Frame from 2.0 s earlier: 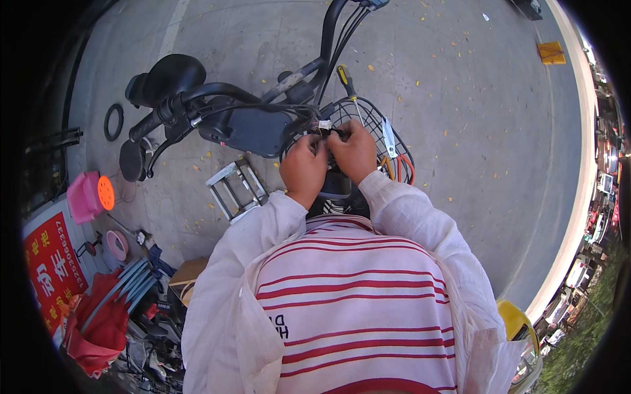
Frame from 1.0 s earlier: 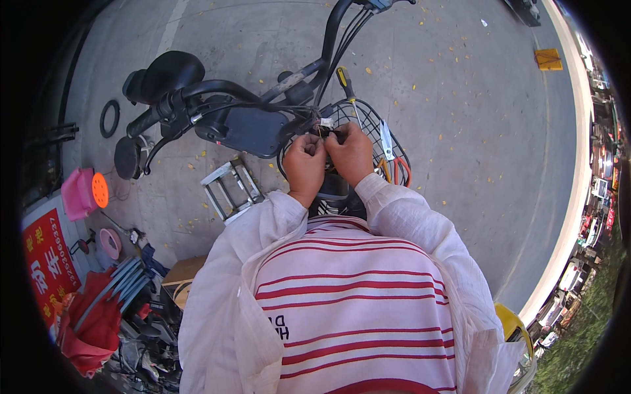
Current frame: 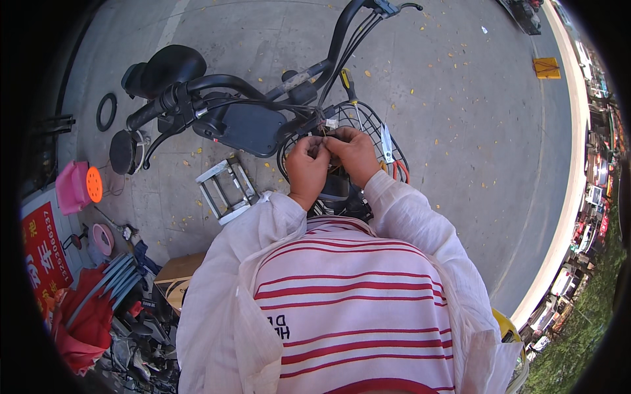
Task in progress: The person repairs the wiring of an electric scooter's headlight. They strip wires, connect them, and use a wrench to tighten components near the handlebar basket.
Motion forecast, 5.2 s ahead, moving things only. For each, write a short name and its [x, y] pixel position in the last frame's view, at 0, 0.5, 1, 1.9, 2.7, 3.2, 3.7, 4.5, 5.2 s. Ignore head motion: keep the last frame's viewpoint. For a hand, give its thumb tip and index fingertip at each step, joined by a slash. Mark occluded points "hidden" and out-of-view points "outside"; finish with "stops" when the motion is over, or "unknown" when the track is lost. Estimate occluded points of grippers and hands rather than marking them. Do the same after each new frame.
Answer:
left hand: [326, 143]/[324, 142] [325, 144]/[323, 142] [326, 143]/[321, 141] [322, 138]/[325, 140] [313, 135]/[307, 131] [325, 137]/[321, 137] [327, 137]/[320, 137] [327, 140]/[327, 136] [318, 140]/[317, 136]

